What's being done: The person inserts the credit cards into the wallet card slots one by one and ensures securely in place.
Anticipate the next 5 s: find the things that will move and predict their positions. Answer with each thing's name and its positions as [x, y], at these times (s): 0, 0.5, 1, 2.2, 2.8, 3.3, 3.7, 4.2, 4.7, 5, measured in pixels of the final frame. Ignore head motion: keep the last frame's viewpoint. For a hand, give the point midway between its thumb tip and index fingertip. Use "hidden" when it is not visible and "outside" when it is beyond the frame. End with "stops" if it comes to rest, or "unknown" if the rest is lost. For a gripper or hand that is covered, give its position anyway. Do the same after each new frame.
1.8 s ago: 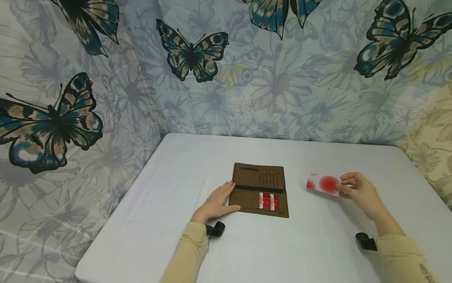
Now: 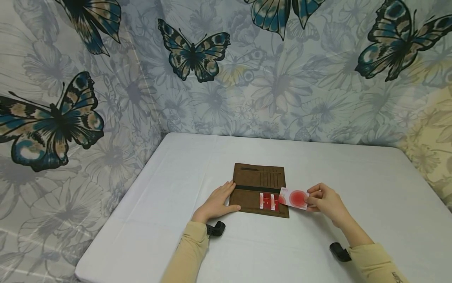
white card with red circle: [294, 198] [293, 204] [294, 204] [292, 206] [290, 204] [287, 204] stops
right hand: [313, 196] [313, 201] [312, 201] [309, 205] [303, 201] [299, 201] [296, 200] [296, 200] [299, 205] [298, 210]

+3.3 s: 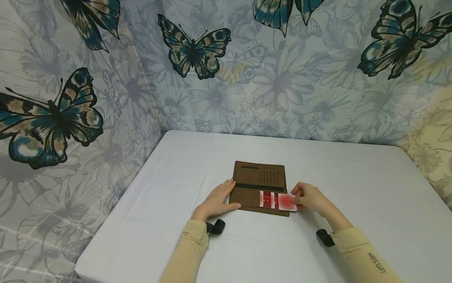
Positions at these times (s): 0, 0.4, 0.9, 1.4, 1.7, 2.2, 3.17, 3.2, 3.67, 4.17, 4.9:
right hand: [299, 199] [297, 199] [296, 198] [299, 204] [298, 209] [297, 210] [294, 211] stops

